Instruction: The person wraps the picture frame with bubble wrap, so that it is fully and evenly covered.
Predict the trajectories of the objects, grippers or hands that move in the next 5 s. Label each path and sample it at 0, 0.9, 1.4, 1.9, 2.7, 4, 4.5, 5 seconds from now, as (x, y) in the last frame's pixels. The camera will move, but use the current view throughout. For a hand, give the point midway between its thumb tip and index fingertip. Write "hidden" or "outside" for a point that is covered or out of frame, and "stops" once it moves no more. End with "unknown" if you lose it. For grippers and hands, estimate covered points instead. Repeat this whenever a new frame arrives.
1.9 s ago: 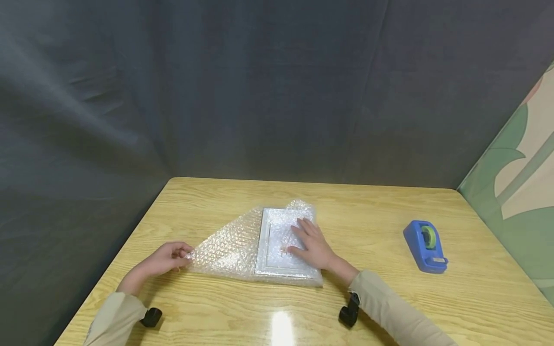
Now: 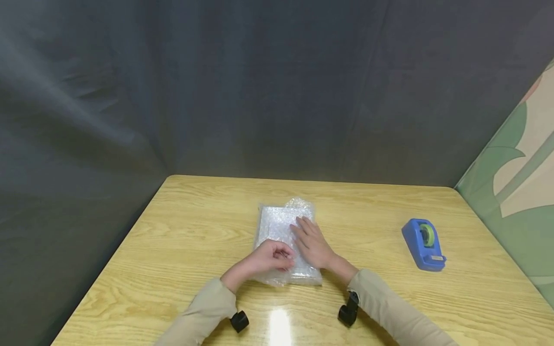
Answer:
left hand: (300, 261) (279, 241) (256, 237) (272, 236) (282, 243) unknown

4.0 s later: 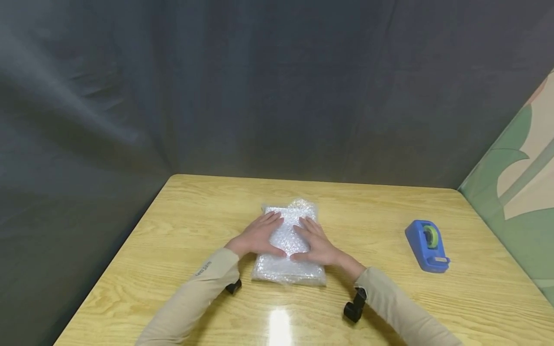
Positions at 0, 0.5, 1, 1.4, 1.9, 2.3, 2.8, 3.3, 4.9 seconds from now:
right hand: (299, 241) (308, 234) (364, 223) (418, 228) (448, 247) (445, 256) (447, 257) (450, 257) unknown

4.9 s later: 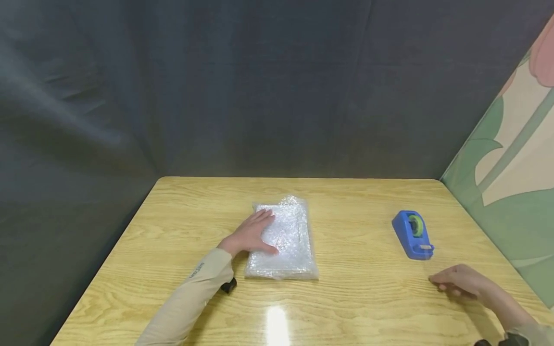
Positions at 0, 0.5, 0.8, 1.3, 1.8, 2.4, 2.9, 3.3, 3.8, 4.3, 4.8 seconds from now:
strip of clear tape: hidden (431, 271) (431, 251) (427, 250) (425, 249) (425, 249) (425, 249) (424, 250) (385, 232) (328, 218) (286, 218)

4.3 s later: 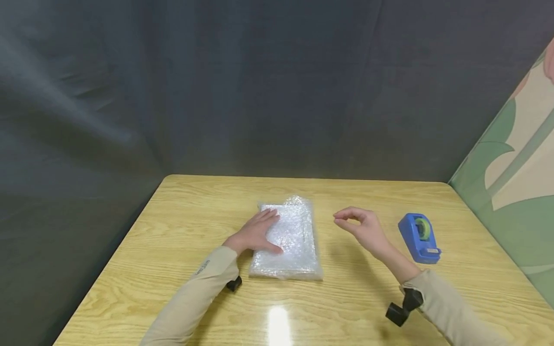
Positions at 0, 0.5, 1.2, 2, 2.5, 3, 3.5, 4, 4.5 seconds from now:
strip of clear tape: (333, 219) (290, 218) (283, 225) (285, 227) (287, 228) hidden hidden hidden hidden
right hand: (341, 219) (299, 217) (291, 224) (295, 228) (296, 232) (294, 225) (290, 230) (289, 232) unknown

